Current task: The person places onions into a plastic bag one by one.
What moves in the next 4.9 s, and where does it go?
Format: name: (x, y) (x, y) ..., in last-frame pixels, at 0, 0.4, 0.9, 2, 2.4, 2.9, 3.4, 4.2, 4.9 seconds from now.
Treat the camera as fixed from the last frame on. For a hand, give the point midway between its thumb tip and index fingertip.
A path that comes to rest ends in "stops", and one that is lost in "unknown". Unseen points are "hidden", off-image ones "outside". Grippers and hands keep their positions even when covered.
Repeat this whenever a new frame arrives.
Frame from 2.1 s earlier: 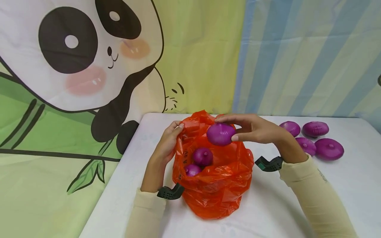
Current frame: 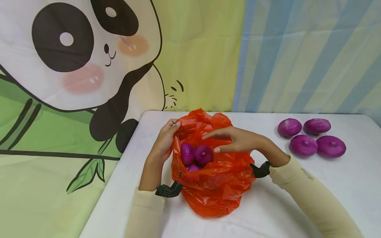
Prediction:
purple onion: (303, 146) (303, 146) (303, 146) (303, 146) (303, 146) (303, 146) (306, 144) (305, 138) (282, 127)
right hand: (208, 146) (219, 145) (237, 142) (295, 139) (304, 140) (299, 143) (296, 144) (299, 136) (284, 122)

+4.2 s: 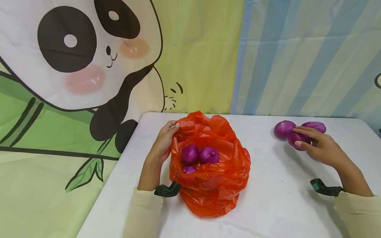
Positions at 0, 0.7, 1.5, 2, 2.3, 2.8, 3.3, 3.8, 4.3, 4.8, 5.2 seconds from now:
purple onion: (299, 139) (277, 128) (237, 115) (210, 134) (201, 142) (201, 160) stops
right hand: (295, 138) (280, 123) (238, 109) (207, 129) (197, 138) (194, 146) (202, 144) (220, 136) (236, 125) (259, 120) (276, 117)

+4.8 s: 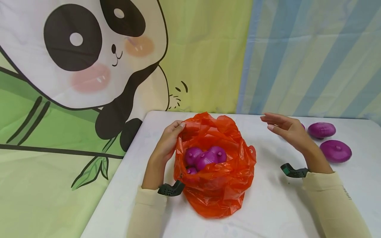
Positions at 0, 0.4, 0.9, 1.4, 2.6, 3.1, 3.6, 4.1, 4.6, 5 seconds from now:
purple onion: (301, 128) (301, 128) (301, 128) (289, 131) (279, 118) (266, 115) (246, 116) (220, 129) (207, 143) (200, 146)
right hand: (266, 121) (284, 117) (293, 119) (287, 128) (281, 116) (268, 115) (248, 115) (220, 128) (203, 142) (197, 144)

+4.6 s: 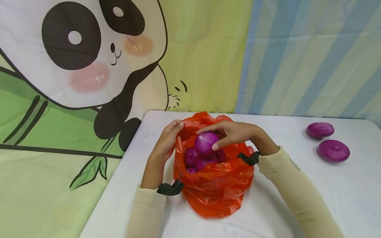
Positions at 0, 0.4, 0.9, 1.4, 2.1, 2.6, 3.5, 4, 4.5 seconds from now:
purple onion: (207, 143) (201, 146) (197, 147) (206, 145) stops
right hand: (203, 142) (197, 144) (198, 146) (205, 144) (224, 142) (244, 143) (303, 132) (338, 133) (341, 141)

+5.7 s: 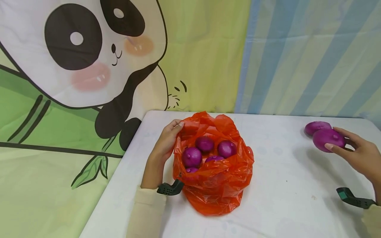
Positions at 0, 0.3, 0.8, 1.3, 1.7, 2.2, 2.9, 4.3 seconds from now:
purple onion: (329, 140) (318, 131) (290, 117) (269, 112) (252, 114) (224, 120) (202, 144) (204, 159)
right hand: (332, 136) (319, 127) (292, 114) (271, 109) (255, 111) (224, 116) (200, 140) (209, 140)

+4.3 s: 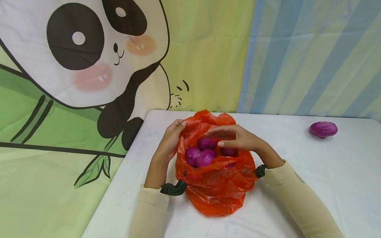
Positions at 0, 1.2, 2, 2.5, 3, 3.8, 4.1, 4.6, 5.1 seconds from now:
purple onion: (323, 130) (323, 130) (323, 130) (323, 130) (323, 130) (324, 130) (317, 127) (301, 121) (289, 122)
right hand: (212, 140) (251, 130) (291, 120) (323, 109) (324, 120) (322, 126) (314, 124) (297, 119) (288, 119)

